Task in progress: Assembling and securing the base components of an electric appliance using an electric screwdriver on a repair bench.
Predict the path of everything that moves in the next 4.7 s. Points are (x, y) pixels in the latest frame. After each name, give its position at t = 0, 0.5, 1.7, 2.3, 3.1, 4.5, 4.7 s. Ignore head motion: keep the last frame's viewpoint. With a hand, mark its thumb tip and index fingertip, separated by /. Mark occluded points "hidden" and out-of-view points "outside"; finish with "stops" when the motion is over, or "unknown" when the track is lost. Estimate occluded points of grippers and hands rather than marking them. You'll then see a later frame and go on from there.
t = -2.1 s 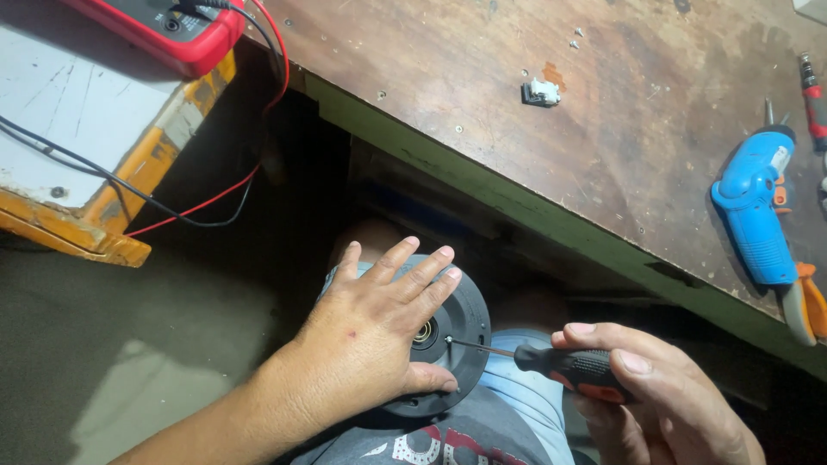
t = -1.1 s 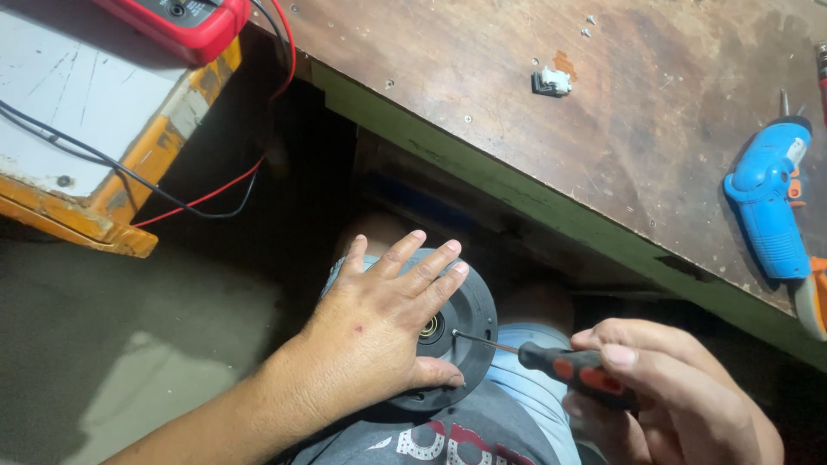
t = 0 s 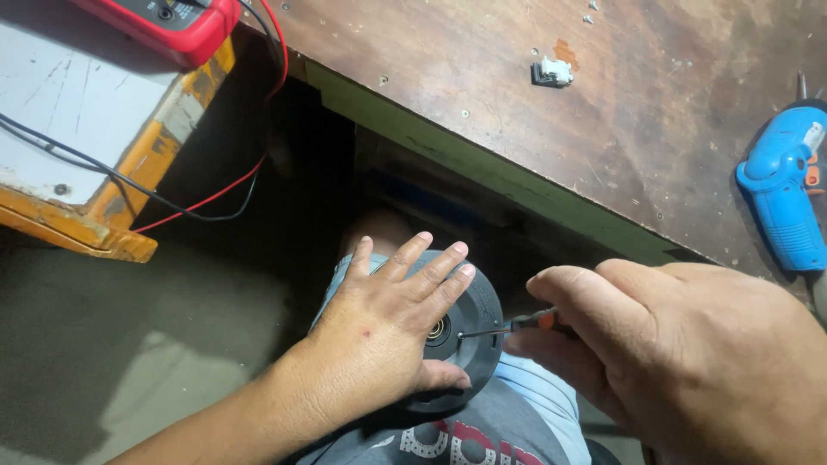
electric kettle with round black base: (437, 332) (438, 332) (424, 319) (445, 306) (440, 334) (445, 334) (447, 334)
black and red hand screwdriver: (543, 322) (560, 321) outside outside stops
blue electric screwdriver: (779, 177) (779, 177) (779, 177) (778, 160) (639, 405) (626, 382) (628, 381)
left hand: (466, 386)/(466, 269) (466, 386)/(468, 269) (438, 360)/(455, 267) (437, 303)/(462, 255) (473, 385)/(472, 272) stops
right hand: (524, 343)/(542, 286) (556, 358)/(590, 290) outside (735, 193)/(780, 192) outside/(656, 382) (671, 460)/(621, 342) outside/(613, 346)

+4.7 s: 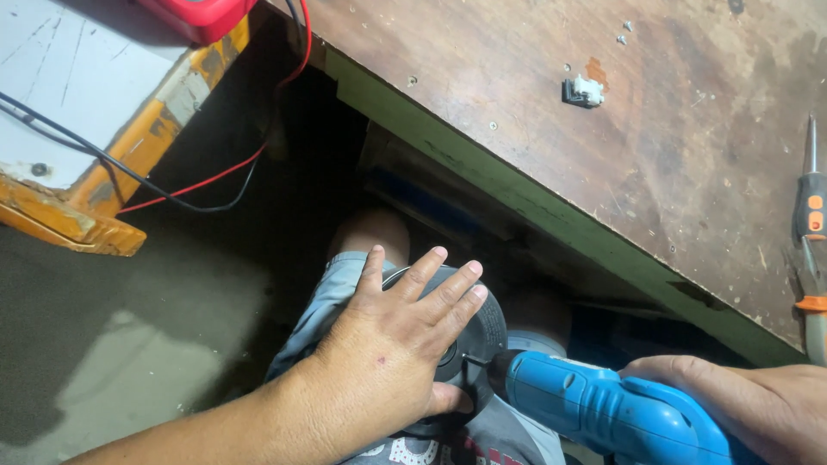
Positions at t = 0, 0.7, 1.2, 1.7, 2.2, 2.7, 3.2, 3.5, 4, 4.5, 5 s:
electric kettle with round black base: (442, 349) (443, 349) (439, 351) (431, 357) (429, 352) (412, 352) (417, 353) (431, 361) (430, 369) (420, 367) (422, 364)
blue electric screwdriver: (620, 411) (619, 420) (624, 414) (719, 214) (717, 196) stops
left hand: (467, 403)/(479, 289) (467, 405)/(483, 292) (462, 408)/(480, 292) (444, 421)/(464, 272) (437, 405)/(458, 268) (403, 323)/(391, 263) (419, 305)/(410, 260) (439, 319)/(432, 272) (434, 331)/(442, 276) (429, 321)/(435, 276) (408, 327)/(423, 277)
right hand: outside/(606, 371) outside/(603, 380) (643, 451)/(604, 374) (682, 248)/(761, 203) (447, 338)/(467, 261) (422, 332)/(435, 273) (426, 350)/(445, 270) (429, 381)/(437, 285) (430, 379)/(446, 294) (417, 378)/(451, 307) (436, 354)/(447, 274)

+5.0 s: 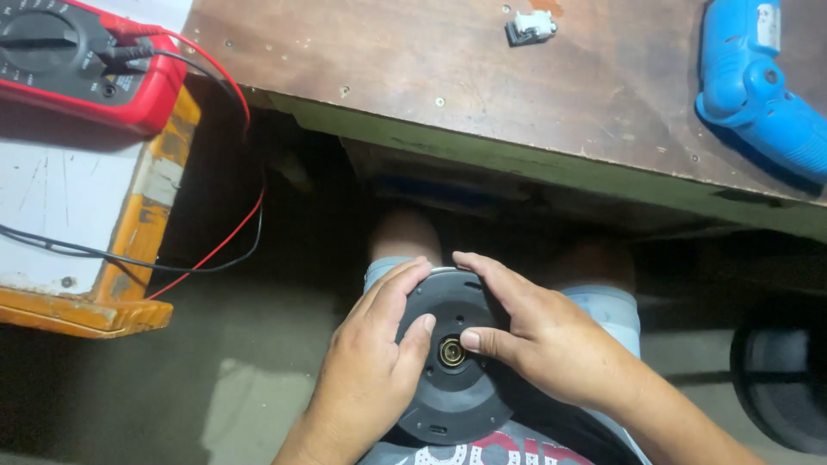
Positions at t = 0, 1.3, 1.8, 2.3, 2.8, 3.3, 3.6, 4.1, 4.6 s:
electric kettle with round black base: (451, 354) (445, 354) (457, 316) (466, 283) (468, 327) (467, 327) (467, 329) (468, 333) (468, 335)
small silver screw: hidden (477, 362) (484, 354) (490, 345) (497, 337) hidden hidden hidden hidden
small silver screw: outside outside outside hidden hidden hidden hidden (472, 304) hidden
right hand: (463, 341)/(457, 259) (476, 327)/(459, 264) (581, 178)/(562, 146) outside outside (482, 315)/(481, 306) (498, 314)/(498, 298) (496, 306)/(492, 304) (485, 302)/(490, 295)

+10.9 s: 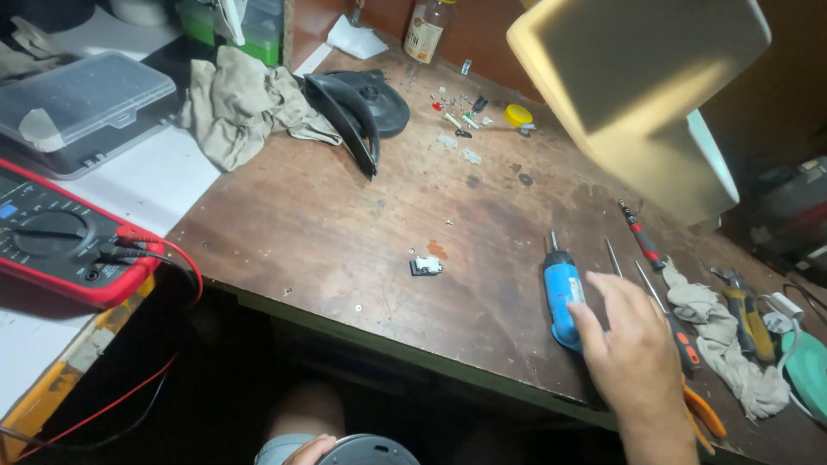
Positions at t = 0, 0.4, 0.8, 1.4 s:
right hand: (567, 312)/(580, 279) (455, 218)/(471, 221) (485, 217)/(485, 229) outside

